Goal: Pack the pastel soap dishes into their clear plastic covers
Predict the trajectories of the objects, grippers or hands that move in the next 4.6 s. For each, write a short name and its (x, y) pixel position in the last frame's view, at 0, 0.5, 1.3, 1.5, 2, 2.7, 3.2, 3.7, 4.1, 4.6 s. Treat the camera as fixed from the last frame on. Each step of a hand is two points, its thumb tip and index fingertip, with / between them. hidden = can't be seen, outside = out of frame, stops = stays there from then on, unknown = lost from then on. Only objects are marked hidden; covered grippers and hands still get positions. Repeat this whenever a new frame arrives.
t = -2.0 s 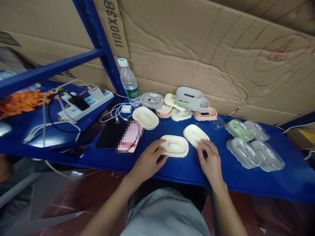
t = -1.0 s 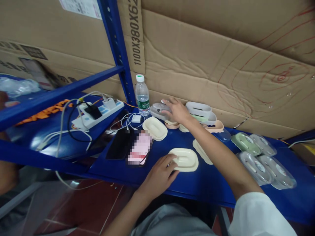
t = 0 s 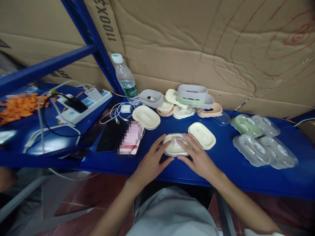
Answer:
cream soap dish base: (176, 145) (177, 145) (174, 147) (176, 148) (177, 148) (182, 156) (182, 154) (181, 157) (182, 153) (181, 154)
cream soap dish base: (202, 136) (202, 136) (202, 136) (202, 136) (202, 136) (213, 130) stops
grey slotted soap dish: (192, 92) (192, 92) (192, 92) (192, 92) (192, 92) (192, 92) (192, 93) (189, 142) (182, 151) (181, 153)
clear plastic cover: (177, 143) (177, 143) (175, 145) (177, 147) (178, 148) (193, 137) (194, 134) (194, 134) (194, 134) (195, 137)
left hand: (171, 158)/(172, 141) (170, 157)/(173, 141) (169, 157)/(169, 147) (170, 157)/(170, 147) (171, 157)/(172, 147) (169, 164)/(173, 164) (171, 162)/(173, 161) (171, 162)/(175, 151) (173, 163)/(178, 155) (172, 164)/(176, 159)
right hand: (180, 157)/(177, 140) (181, 156)/(179, 139) (179, 159)/(174, 144) (182, 159)/(176, 144) (184, 160)/(179, 145) (199, 142)/(196, 129) (198, 100)/(197, 91) (199, 158)/(196, 151) (192, 168)/(186, 156) (198, 149)/(198, 136)

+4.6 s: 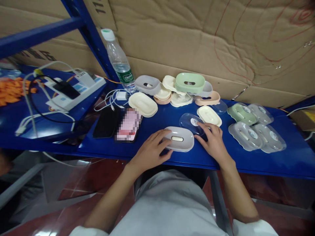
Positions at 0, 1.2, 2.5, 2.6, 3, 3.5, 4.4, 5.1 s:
cream soap dish base: (143, 104) (143, 104) (143, 104) (143, 104) (142, 105) (172, 127) (171, 133) (171, 137)
grey slotted soap dish: (178, 139) (179, 138) (186, 129) (212, 123) (249, 112) (252, 112) stops
grey slotted soap dish: (148, 85) (148, 85) (148, 85) (148, 85) (148, 85) (148, 85) (146, 84) (172, 131)
clear plastic cover: (192, 123) (181, 136) (187, 128) (213, 122) (250, 110) (253, 110) stops
left hand: (169, 150)/(173, 145) (171, 148)/(173, 132) (168, 145)/(168, 127) (168, 145)/(170, 128) (163, 128)/(158, 113) (182, 150)/(188, 138) (163, 142)/(165, 139) (164, 141)/(161, 120)
right hand: (195, 136)/(195, 124) (189, 151)/(184, 141) (188, 142)/(188, 122) (204, 135)/(211, 115) (249, 113)/(259, 104) (216, 116)/(217, 106) (148, 94)/(147, 88) (184, 143)/(176, 137)

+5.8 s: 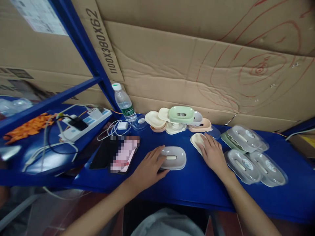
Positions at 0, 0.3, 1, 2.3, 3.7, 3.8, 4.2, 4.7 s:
grey slotted soap dish: (172, 158) (177, 156) (175, 152) (175, 151) (173, 155) (174, 154) (175, 154) (231, 125)
clear plastic cover: (214, 133) (214, 133) (215, 136) (176, 151) (174, 154) (174, 153) (175, 152) (232, 124)
left hand: (166, 168)/(167, 159) (173, 167)/(171, 157) (170, 162)/(170, 153) (169, 162)/(169, 136) (166, 163)/(171, 142) (165, 163)/(171, 142) (167, 162)/(171, 142) (169, 158)/(170, 141)
right hand: (200, 145)/(200, 136) (204, 139)/(202, 131) (206, 137)/(213, 130) (182, 161)/(175, 147) (180, 167)/(175, 149) (180, 166)/(175, 149) (179, 166)/(176, 148) (224, 132)/(237, 120)

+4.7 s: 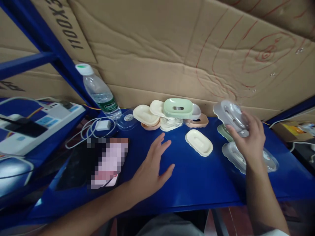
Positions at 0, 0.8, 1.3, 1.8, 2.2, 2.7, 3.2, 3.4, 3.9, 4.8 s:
cream soap dish base: (199, 142) (199, 142) (199, 142) (197, 139) (197, 139) (195, 138) (186, 149) (184, 146) (187, 140) (187, 137)
cream soap dish base: (146, 115) (146, 115) (146, 115) (148, 127) (150, 130) (179, 160) (178, 162) (179, 163) (178, 162) (176, 161)
grey slotted soap dish: (231, 118) (217, 128) (216, 133) stops
peach slotted soap dish: (151, 126) (151, 126) (151, 126) (157, 125) (157, 125) (155, 127) stops
clear plastic cover: (232, 117) (218, 127) (216, 131) stops
left hand: (170, 162)/(171, 142) (169, 143)/(172, 128) (157, 137)/(160, 122) (150, 145)/(161, 130) (151, 142)/(160, 133) (183, 176)/(191, 172) (175, 171)/(178, 150) (174, 172)/(181, 155) (173, 178)/(171, 170) (170, 171)/(176, 161)
right hand: (227, 126)/(242, 112) (214, 133)/(223, 124) (208, 136)/(210, 125) (190, 147)/(190, 139) (191, 147)/(190, 138) (193, 146)/(188, 138) (186, 164)/(177, 158) (188, 163)/(180, 157) (192, 146)/(187, 141) (209, 125)/(204, 124)

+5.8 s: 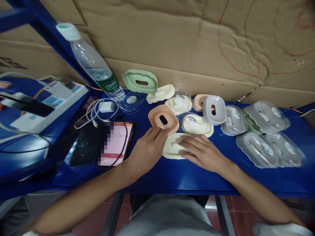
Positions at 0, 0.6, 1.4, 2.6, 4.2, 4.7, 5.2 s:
cream soap dish base: (179, 146) (182, 152) (180, 155) (183, 153) hidden hidden hidden
peach slotted soap dish: (163, 120) (185, 139) (179, 143) (179, 142) (248, 167) outside (308, 152)
clear plastic cover: (179, 99) (179, 99) (179, 99) (184, 138) (254, 166) outside (310, 151)
left hand: (164, 138)/(171, 133) (178, 159)/(183, 136) (174, 158)/(176, 150) (174, 152)/(183, 140) (183, 178)/(195, 168) (179, 161)/(187, 155) (176, 153)/(181, 146)
right hand: (183, 156)/(177, 145) (194, 155)/(192, 136) (186, 160)/(178, 149) (202, 140)/(198, 142) (228, 182)/(228, 162) (309, 157)/outside unknown

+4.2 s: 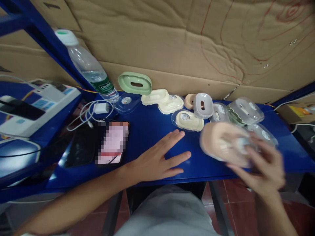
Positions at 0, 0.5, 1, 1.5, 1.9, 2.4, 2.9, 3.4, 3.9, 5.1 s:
cream soap dish base: (190, 121) (190, 121) (190, 121) (189, 121) (189, 120) (181, 128) (178, 135) (176, 139) hidden hidden
peach slotted soap dish: (226, 144) (289, 143) (274, 135) stops
grey slotted soap dish: (203, 106) (203, 106) (203, 106) (203, 106) (203, 106) (203, 106) (202, 107) (176, 129) (176, 132) (178, 133)
clear plastic cover: (185, 119) (185, 119) (185, 119) (171, 127) (178, 122) (151, 120) (146, 119) (146, 119) (146, 119) (152, 122)
clear plastic cover: (230, 143) (290, 142) (275, 134) stops
left hand: (179, 167)/(188, 155) (175, 154)/(181, 148) (171, 147)/(175, 141) (168, 146)/(175, 132) (164, 138)/(165, 128) (164, 137)/(165, 123) (166, 145)/(168, 139) (162, 137)/(169, 126) (163, 139)/(168, 131) (155, 129)/(159, 120)
right hand: (217, 166)/(215, 148) (280, 142)/(290, 140) unknown

